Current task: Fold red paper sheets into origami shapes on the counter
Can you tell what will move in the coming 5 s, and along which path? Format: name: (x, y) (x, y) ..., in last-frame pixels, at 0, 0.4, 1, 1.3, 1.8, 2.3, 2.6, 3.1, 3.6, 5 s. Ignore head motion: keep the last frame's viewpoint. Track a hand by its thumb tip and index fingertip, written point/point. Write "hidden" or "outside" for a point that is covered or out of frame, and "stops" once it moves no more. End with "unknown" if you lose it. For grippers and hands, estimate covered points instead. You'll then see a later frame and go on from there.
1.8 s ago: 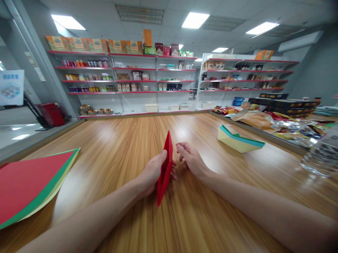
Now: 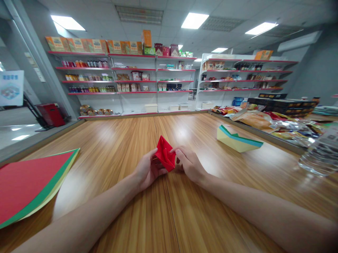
red paper boat: (166, 154) (166, 153) (169, 153) (166, 151) (166, 151) (166, 153) (165, 153) (159, 153) (159, 155) (168, 166)
stack of yellow, blue and green paper boats: (238, 141) (238, 141) (226, 139) (205, 141) (182, 148) (181, 149) (181, 150) (178, 151) (178, 155) (179, 165)
left hand: (160, 150)/(168, 152) (158, 149)/(166, 151) (159, 149)/(165, 152) (157, 148)/(163, 150) (162, 149)/(163, 145) (168, 155)/(160, 144) (167, 153)/(160, 139) (166, 153)/(160, 140) (157, 146)/(160, 144) (163, 152)/(167, 146)
right hand: (178, 149)/(172, 156) (200, 138)/(198, 130) (221, 140)/(224, 138) (206, 145)/(206, 141) (182, 149)/(178, 141) (181, 152)/(178, 143) (181, 153)/(178, 143) (182, 150)/(175, 149) (179, 155)/(174, 152) (173, 167)/(171, 156)

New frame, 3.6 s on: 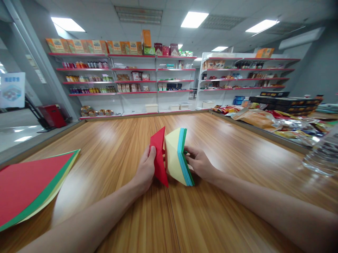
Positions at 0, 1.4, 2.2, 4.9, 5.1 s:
red paper boat: (159, 155) (168, 167) (171, 167) (169, 164) (168, 164)
stack of yellow, blue and green paper boats: (178, 156) (179, 167) (182, 167) (192, 162) (189, 163)
left hand: (157, 147)/(160, 145) (163, 152)/(167, 147) (165, 155)/(173, 151) (170, 161)/(169, 149) (170, 161)/(170, 147)
right hand: (179, 156)/(174, 152) (173, 168)/(171, 157) (173, 174)/(169, 156) (189, 158)/(183, 144) (188, 160)/(184, 145)

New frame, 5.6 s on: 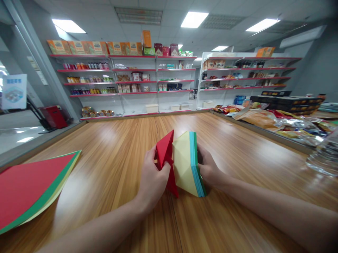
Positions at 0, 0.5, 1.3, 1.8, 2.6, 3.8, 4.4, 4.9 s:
red paper boat: (166, 160) (164, 155) (165, 154) (166, 155) (168, 157) (167, 164) (171, 174) (172, 179)
stack of yellow, blue and green paper boats: (188, 163) (188, 161) (189, 161) (189, 161) (190, 161) (186, 166) (187, 175) (186, 181)
left hand: (169, 160)/(165, 147) (166, 157)/(162, 143) (167, 158)/(164, 142) (168, 159)/(165, 143) (168, 156)/(165, 134) (162, 150)/(162, 143) (167, 152)/(172, 153) (165, 155)/(167, 148)
right hand: (186, 162)/(185, 149) (186, 164)/(187, 153) (187, 166)/(188, 153) (187, 167)/(188, 152) (188, 161)/(191, 146) (185, 165)/(185, 151) (182, 172)/(179, 161) (179, 177)/(177, 166)

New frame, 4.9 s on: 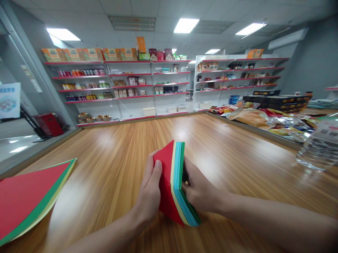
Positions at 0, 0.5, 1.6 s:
red paper boat: (166, 183) (175, 147) (192, 183)
stack of yellow, blue and green paper boats: (180, 183) (185, 148) (191, 171)
left hand: (159, 159)/(161, 151) (154, 156)/(155, 147) (176, 169)/(175, 166)
right hand: (173, 180)/(170, 169) (186, 153)/(183, 153) (197, 181)/(189, 173)

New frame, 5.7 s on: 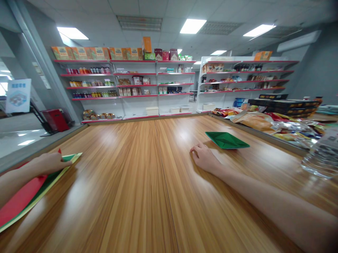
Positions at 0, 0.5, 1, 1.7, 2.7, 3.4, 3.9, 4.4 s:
stack of red, green and yellow paper sheets: (26, 190) (63, 171) (97, 153) (168, 194) (154, 190) (154, 190) (151, 187) (147, 185)
right hand: (195, 152)/(192, 153) (196, 153)/(192, 154) (191, 149)/(188, 149) (179, 160)/(169, 152) (174, 176)/(172, 151) (181, 172)/(176, 150) (177, 164)/(175, 155) (173, 170)/(174, 159)

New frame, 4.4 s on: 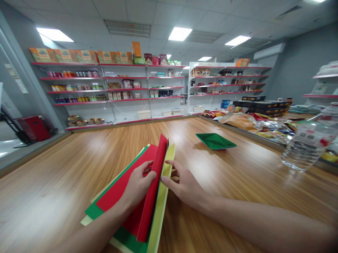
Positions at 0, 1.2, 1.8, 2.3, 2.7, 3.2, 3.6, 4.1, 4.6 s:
stack of red, green and yellow paper sheets: (135, 196) (136, 198) (136, 199) (136, 200) (135, 200) (151, 181) (151, 176) (151, 152) (150, 173)
left hand: (157, 171)/(159, 161) (164, 173)/(163, 176) (167, 182)/(165, 175) (165, 181)/(164, 174) (163, 180)/(164, 169) (142, 155)/(133, 144) (137, 156)/(134, 149) (129, 142)/(133, 142) (129, 153)/(134, 153)
right hand: (163, 177)/(164, 164) (166, 170)/(165, 168) (166, 172)/(165, 176) (166, 173)/(163, 172) (168, 171)/(166, 176) (172, 165)/(168, 154) (172, 163)/(174, 145) (174, 156)/(170, 151) (172, 161)/(171, 164)

